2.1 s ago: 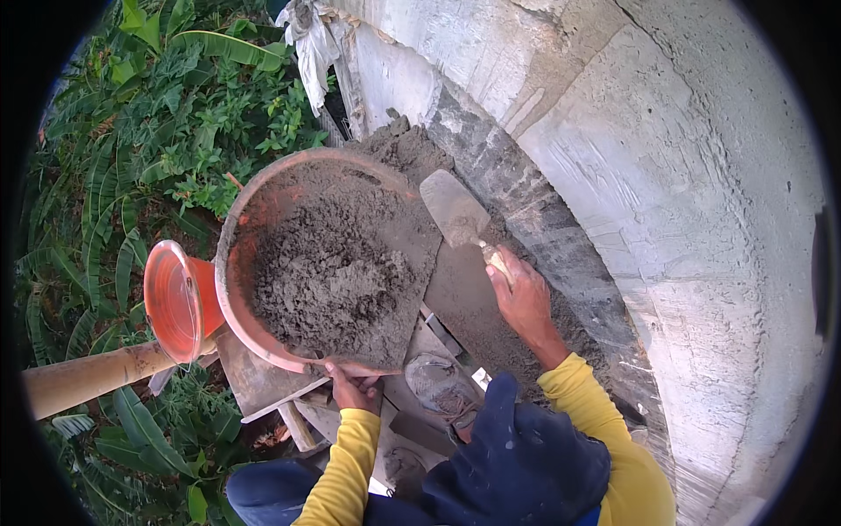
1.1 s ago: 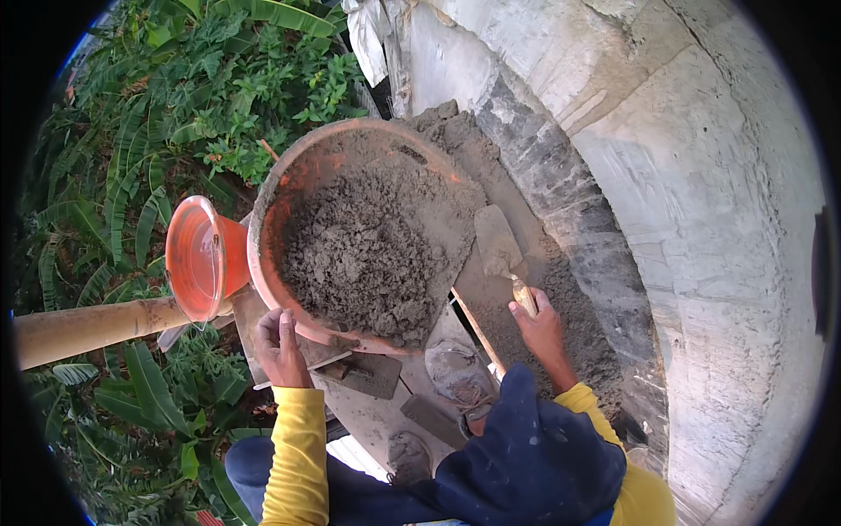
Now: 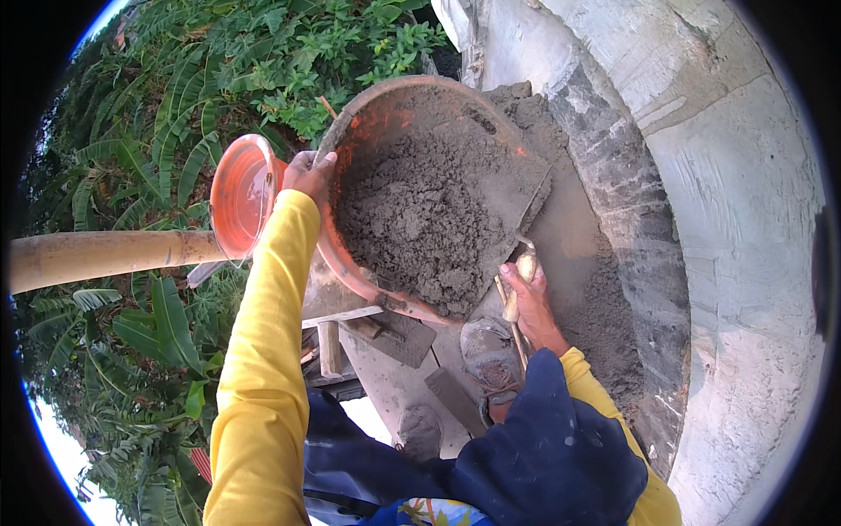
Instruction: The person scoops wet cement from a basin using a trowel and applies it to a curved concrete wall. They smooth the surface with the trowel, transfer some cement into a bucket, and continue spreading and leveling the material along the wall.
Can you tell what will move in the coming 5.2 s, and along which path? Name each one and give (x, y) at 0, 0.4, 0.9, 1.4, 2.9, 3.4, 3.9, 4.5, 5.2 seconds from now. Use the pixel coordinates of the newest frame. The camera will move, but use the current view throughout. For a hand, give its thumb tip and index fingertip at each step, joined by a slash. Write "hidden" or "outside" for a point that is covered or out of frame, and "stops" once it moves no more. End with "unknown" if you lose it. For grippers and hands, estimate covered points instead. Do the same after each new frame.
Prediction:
steel trowel with wooden handle: (526, 230) (536, 213) (543, 199) (603, 265) (401, 88) (414, 115) (438, 111) (469, 106) (457, 92)
large cut orange cement basin: (431, 197) (437, 194) (448, 188) (506, 245) (485, 240) stops
left hand: (334, 154)/(328, 160) (341, 143)/(334, 153) (347, 147)/(338, 156) (416, 236)/(403, 240) (398, 117)/(399, 125) (397, 112)/(376, 123) (418, 110)/(400, 116) (453, 111)/(438, 115) (438, 96)/(423, 106)
right hand: (503, 270)/(515, 260) (512, 259)/(525, 249) (521, 245)/(539, 218) (585, 306)/(597, 289) (516, 195)/(507, 178) (596, 222)/(591, 215) (605, 227)/(600, 219) (589, 226)/(585, 218) (593, 239)/(591, 230)

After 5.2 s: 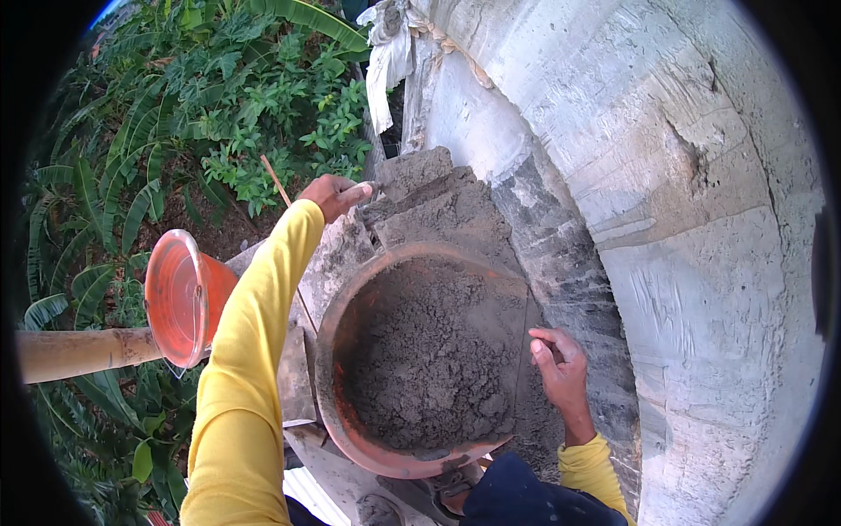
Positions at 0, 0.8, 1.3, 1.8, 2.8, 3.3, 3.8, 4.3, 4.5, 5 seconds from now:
steel trowel with wooden handle: (392, 181) (343, 205) (379, 199) (420, 187) (412, 170) (456, 317) (534, 360) (517, 278) (437, 253) (442, 233)
large cut orange cement basin: (423, 358) (423, 358) (423, 358) (423, 358) (423, 358) (423, 358) (422, 359) (404, 379) (394, 386) (393, 385)
left hand: (371, 188)/(355, 196) (330, 200)/(305, 213) (366, 196)/(346, 213) (408, 193)/(391, 196) (374, 193)/(370, 186) (443, 410)/(428, 367) (359, 404)/(338, 379) (338, 462)/(331, 435) (335, 472)/(326, 447) (336, 469)/(326, 448)
right hand: (535, 342)/(533, 332) (545, 336)/(543, 328) (554, 339)/(553, 332) (563, 345)/(562, 337) (557, 349)/(557, 339) (448, 387)/(444, 362) (525, 387)/(535, 381) (535, 310)/(545, 292) (469, 268)/(479, 253) (460, 248)/(472, 247)

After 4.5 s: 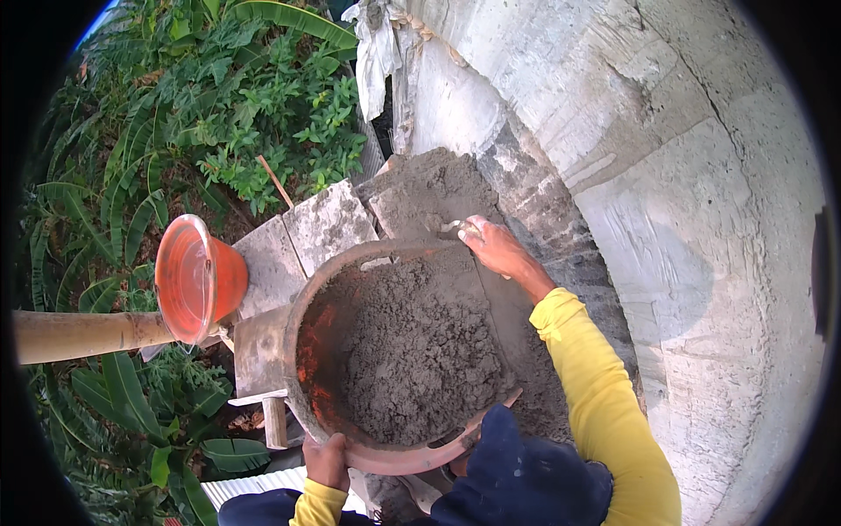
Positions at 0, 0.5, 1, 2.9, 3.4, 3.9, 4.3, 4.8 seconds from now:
steel trowel with wooden handle: (431, 221) (436, 204) (479, 200) (522, 350) (494, 300) (550, 375) (509, 400) (528, 373)
large cut orange cement basin: (397, 352) (396, 353) (396, 351) (394, 351) (384, 247) stops
left hand: (341, 438)/(332, 413) (342, 437)/(333, 417) (346, 433)/(336, 412) (333, 440)/(328, 416) (295, 290)/(293, 286) (310, 286)/(301, 275) (343, 332)/(345, 327) (325, 340)/(341, 332)
right hand: (462, 232)/(472, 220) (453, 216)/(465, 215) (494, 236)/(507, 219) (513, 386)/(533, 377) (499, 322)/(512, 320) (549, 395)/(540, 393) (516, 424)/(527, 411) (539, 397)/(551, 388)

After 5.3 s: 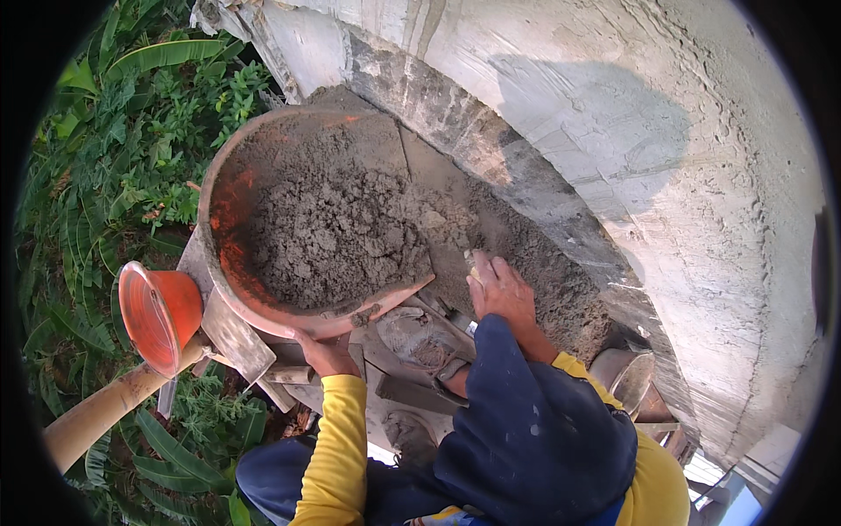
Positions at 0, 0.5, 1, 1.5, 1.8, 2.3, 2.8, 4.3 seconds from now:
steel trowel with wooden handle: (452, 231) (478, 227) (492, 302) (495, 335) (507, 319) (533, 275) (491, 215) (547, 308)
left hand: (288, 332)/(300, 319) (278, 331)/(296, 316) (276, 327)/(288, 315) (268, 322)/(287, 311) stops
right hand: (471, 275)/(483, 252) (495, 254)/(489, 259) (508, 324)/(515, 313) (516, 350)/(522, 334) (525, 332)/(534, 317) (538, 298)/(552, 286) (509, 269)/(516, 251) (554, 330)/(567, 319)

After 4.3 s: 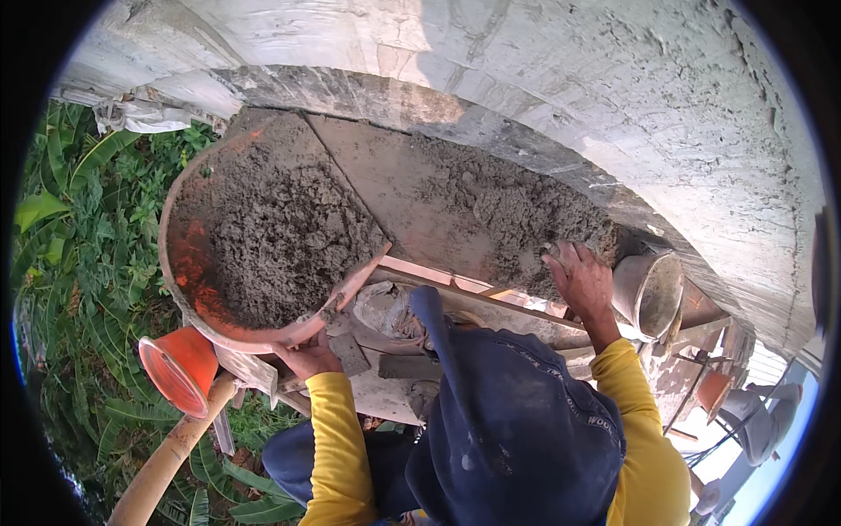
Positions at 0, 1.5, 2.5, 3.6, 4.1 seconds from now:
steel trowel with wooden handle: (531, 237) (553, 225) (380, 127) (362, 166) (417, 217)
right hand: (546, 260)/(559, 243) (565, 239)/(581, 228) (419, 179)/(429, 146) (382, 187)/(398, 176) (441, 251)/(454, 235)

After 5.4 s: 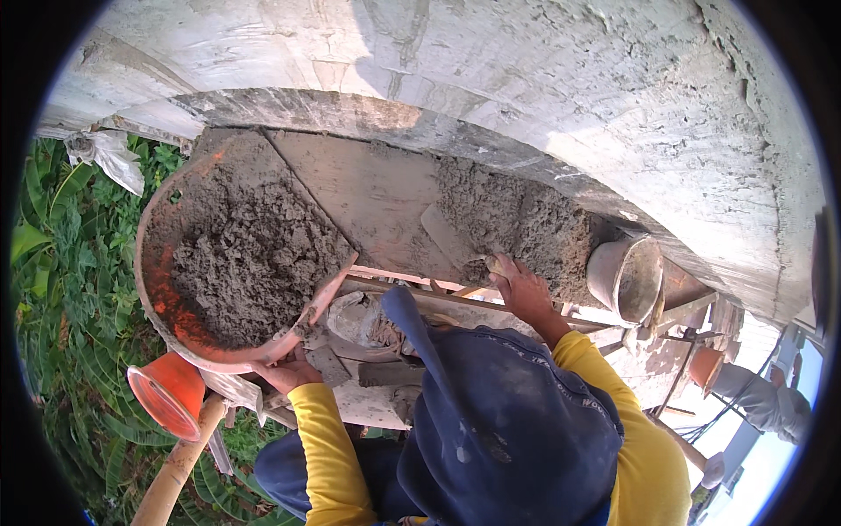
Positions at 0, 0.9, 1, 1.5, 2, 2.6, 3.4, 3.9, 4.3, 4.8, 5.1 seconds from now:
steel trowel with wooden handle: (463, 250) (477, 213) (486, 205) (437, 176) (377, 213) (486, 274) (541, 232) (530, 206) (249, 242) (419, 240) (434, 222)
left hand: (247, 363)/(258, 344) (252, 364)/(266, 345) (252, 365)/(265, 347) (256, 363)/(270, 343) (254, 363)/(266, 342) (244, 359)/(258, 338) (241, 359)/(253, 339) (253, 362)/(264, 342) (263, 360)/(278, 338) (248, 360)/(262, 341) (244, 359)/(256, 340)
right hand: (493, 279)/(500, 253) (507, 246)/(516, 221) (511, 238)/(519, 212) (477, 208)/(480, 178) (402, 239)/(413, 213) (515, 297)/(525, 279) (552, 243)/(565, 230) (548, 228)/(562, 209) (313, 236)/(296, 209) (448, 264)/(464, 243) (466, 252)/(484, 241)

